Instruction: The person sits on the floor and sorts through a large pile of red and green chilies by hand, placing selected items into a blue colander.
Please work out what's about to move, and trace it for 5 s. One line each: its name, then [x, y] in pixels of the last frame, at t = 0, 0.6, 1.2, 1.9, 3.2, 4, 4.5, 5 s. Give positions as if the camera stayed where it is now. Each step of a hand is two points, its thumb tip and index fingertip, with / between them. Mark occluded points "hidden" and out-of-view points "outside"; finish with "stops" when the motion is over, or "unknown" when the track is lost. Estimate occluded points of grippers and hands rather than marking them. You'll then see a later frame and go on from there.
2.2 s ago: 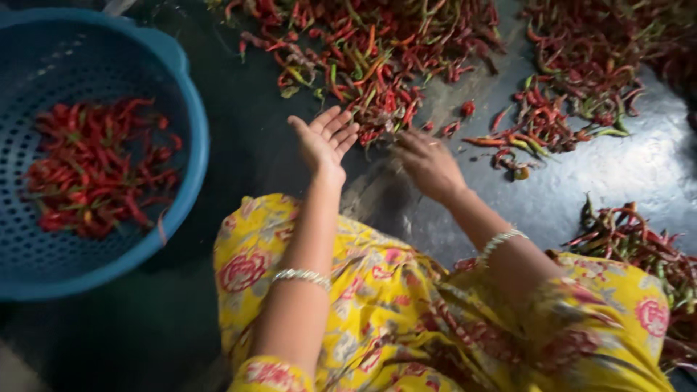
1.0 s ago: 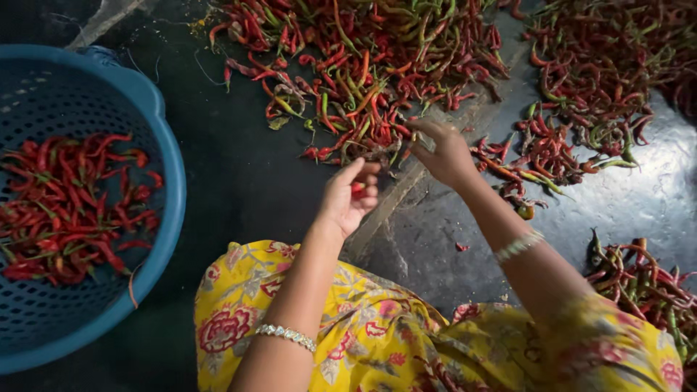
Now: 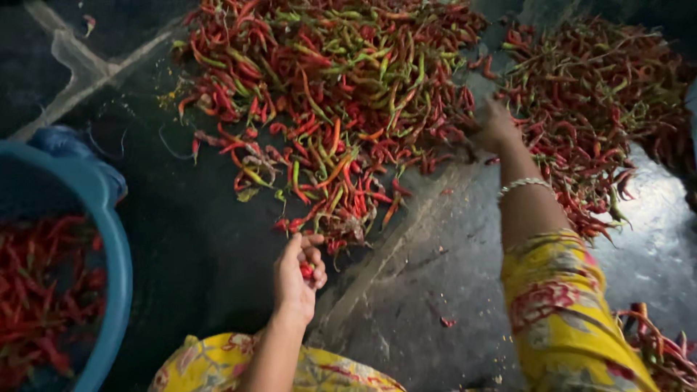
handful of red and green chilies: hidden hidden [392, 362] [392, 362] hidden [427, 309] [415, 322] [374, 359]
left hand: [296, 235]/[318, 240] [291, 220]/[322, 225] [277, 229]/[315, 232] [277, 223]/[315, 228] [266, 225]/[307, 226] stops
right hand: [472, 134]/[486, 97] [419, 257]/[395, 228] [453, 254]/[427, 230] [473, 285]/[470, 267] [382, 288]/[384, 272] [430, 271]/[434, 256] [409, 289]/[415, 274] [378, 308]/[376, 294]

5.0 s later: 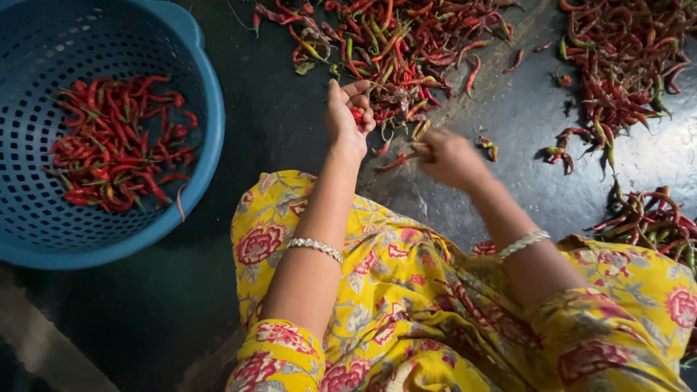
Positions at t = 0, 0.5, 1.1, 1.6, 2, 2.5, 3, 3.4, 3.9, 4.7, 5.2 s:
short bright red chili: [357, 114] [354, 113] [351, 114] [354, 113] [351, 113] [356, 115] [352, 118] [355, 125] [361, 147] [412, 153] [423, 151]
shriveled pale chili clump: hidden hidden [397, 96] [397, 96] [413, 98] [494, 171] [492, 175] [491, 178] [524, 148] stops
handful of mixed chilies: hidden hidden hidden hidden hidden hidden hidden [428, 147] [433, 154] [466, 166] [540, 182]
left hand: [331, 81]/[365, 85] [328, 79]/[361, 83] [326, 82]/[359, 85] [326, 81]/[359, 83] [325, 82]/[357, 83] [330, 82]/[364, 85] [325, 85]/[358, 89] [329, 94]/[361, 98] [344, 117]/[369, 123] [377, 121]/[411, 120] [371, 124]/[414, 110]
right hand: [420, 159]/[419, 148] [432, 161]/[435, 151] [364, 163]/[368, 154] [487, 121]/[505, 121] [409, 82]/[421, 78] [494, 117]/[493, 115] [424, 137]/[409, 125] [505, 181]/[497, 169] [442, 162]/[450, 150] [482, 147]/[461, 138] [570, 143]/[556, 147]

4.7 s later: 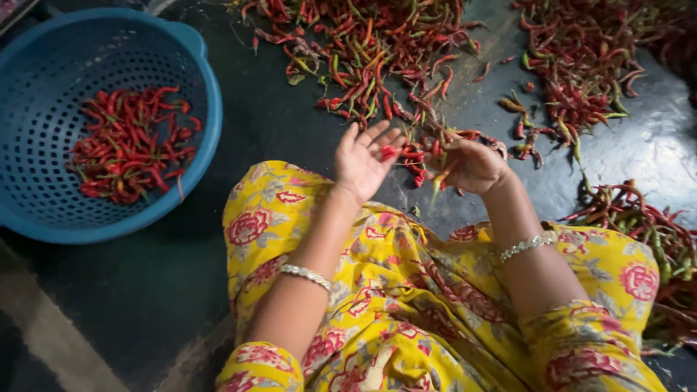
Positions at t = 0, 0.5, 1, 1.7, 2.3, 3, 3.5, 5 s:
short bright red chili: [388, 152] [396, 149] [353, 110] hidden hidden hidden hidden hidden
slender red chili: hidden hidden [391, 105] [391, 105] [399, 117] [402, 138] [397, 158] hidden
handful of mixed chilies: [440, 163] [512, 178] hidden hidden hidden hidden hidden hidden
left hand: [354, 123]/[386, 122] [346, 124]/[386, 111] [340, 110]/[341, 101] [405, 128]/[407, 118] [405, 130]/[401, 137] [395, 138]/[410, 135] [400, 142]/[407, 138] [275, 112]/[317, 89]
right hand: [452, 144]/[433, 137] [535, 138]/[524, 143] [675, 193]/[696, 190] [449, 160]/[444, 158] [450, 154]/[449, 151] [469, 123]/[464, 123] [443, 144]/[452, 127] [423, 156]/[417, 154]

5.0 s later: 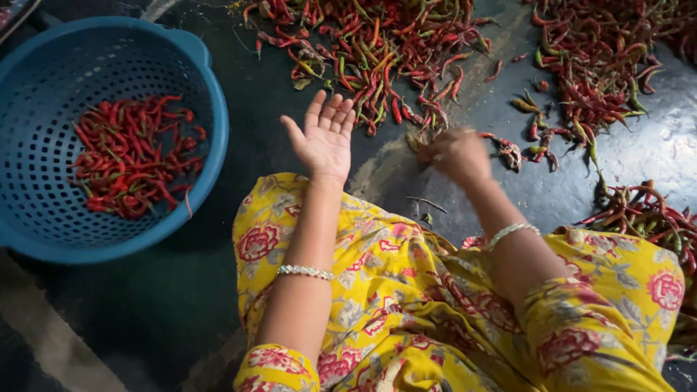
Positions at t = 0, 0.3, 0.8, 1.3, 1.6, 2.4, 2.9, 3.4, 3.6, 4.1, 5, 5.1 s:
small bunch of red chilies: hidden hidden hidden hidden hidden [351, 133] [349, 132] [347, 132] [348, 131] [342, 128] [334, 128] [335, 128]
bunch of dark red chilies: hidden hidden hidden hidden hidden hidden hidden hidden hidden [391, 156] [431, 169] [431, 169]
left hand: [279, 116]/[322, 90] [277, 112]/[320, 88] [281, 110]/[322, 90] [279, 110]/[319, 88] [279, 108]/[319, 86] [336, 112]/[360, 116] [326, 113]/[354, 113] [323, 114]/[354, 114] [323, 113]/[354, 112] [313, 111]/[347, 109] [305, 109]/[340, 109] [306, 109]/[341, 108]
right hand: [431, 156]/[425, 154] [492, 131]/[503, 115] [451, 138]/[437, 121] [424, 210]/[407, 195] [478, 126]/[475, 121] [430, 108]/[423, 91] [519, 132]/[521, 124] [477, 63]/[487, 25] [443, 66]/[451, 24] [423, 163]/[396, 141] [479, 149]/[464, 146] [470, 144]/[465, 137]

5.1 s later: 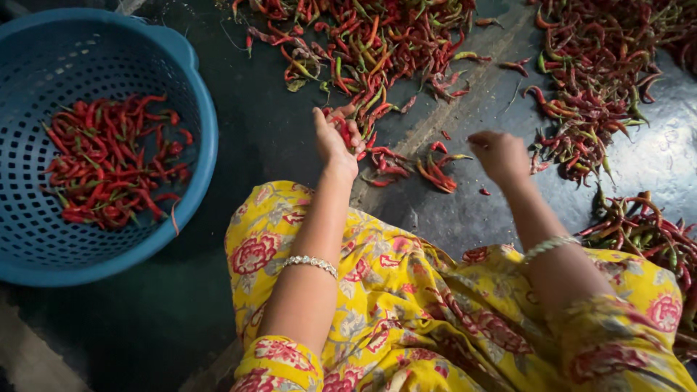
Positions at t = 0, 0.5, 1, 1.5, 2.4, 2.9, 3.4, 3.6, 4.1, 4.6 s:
small bunch of red chilies: [342, 130] [342, 128] [340, 129] [338, 126] [342, 127] [373, 129] hidden hidden hidden hidden
bunch of dark red chilies: [438, 175] [438, 175] [438, 175] [438, 175] [488, 147] [569, 152] hidden hidden hidden hidden
left hand: [313, 109]/[348, 110] [312, 108]/[347, 109] [310, 107]/[346, 108] [309, 108]/[344, 108] [312, 106]/[347, 107] [330, 103]/[375, 103] [322, 91]/[323, 82] [177, 124]/[189, 80] [280, 93]/[318, 79] [281, 94]/[315, 87]
right hand: [475, 149]/[469, 142] [483, 133]/[492, 119] [472, 152]/[469, 142] [473, 136]/[478, 121] [489, 123]/[491, 126] [557, 137]/[559, 143] [619, 194]/[642, 172] [467, 167]/[466, 144] [423, 151]/[415, 147] [417, 164]/[408, 156]

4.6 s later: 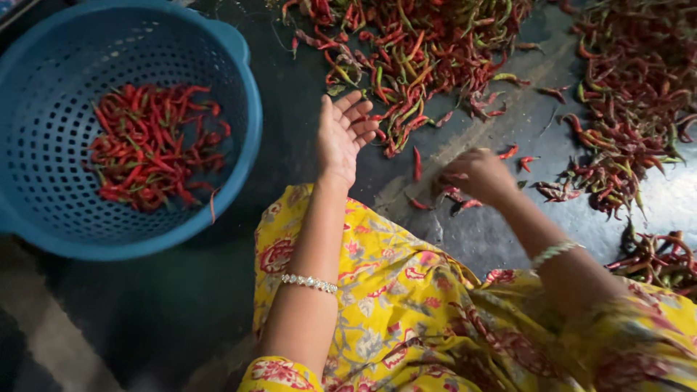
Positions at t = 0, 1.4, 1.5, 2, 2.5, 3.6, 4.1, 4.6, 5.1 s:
left hand: [324, 100]/[357, 95] [339, 101]/[367, 104] [340, 102]/[366, 105] [343, 100]/[370, 104] [348, 102]/[374, 106] stops
right hand: [451, 181]/[443, 172] [563, 154]/[555, 162] [558, 158]/[555, 164] [559, 158]/[545, 165] [560, 166]/[562, 158] [397, 232]/[382, 207] [556, 157]/[564, 141] [523, 81]/[530, 54] [480, 173]/[446, 160]

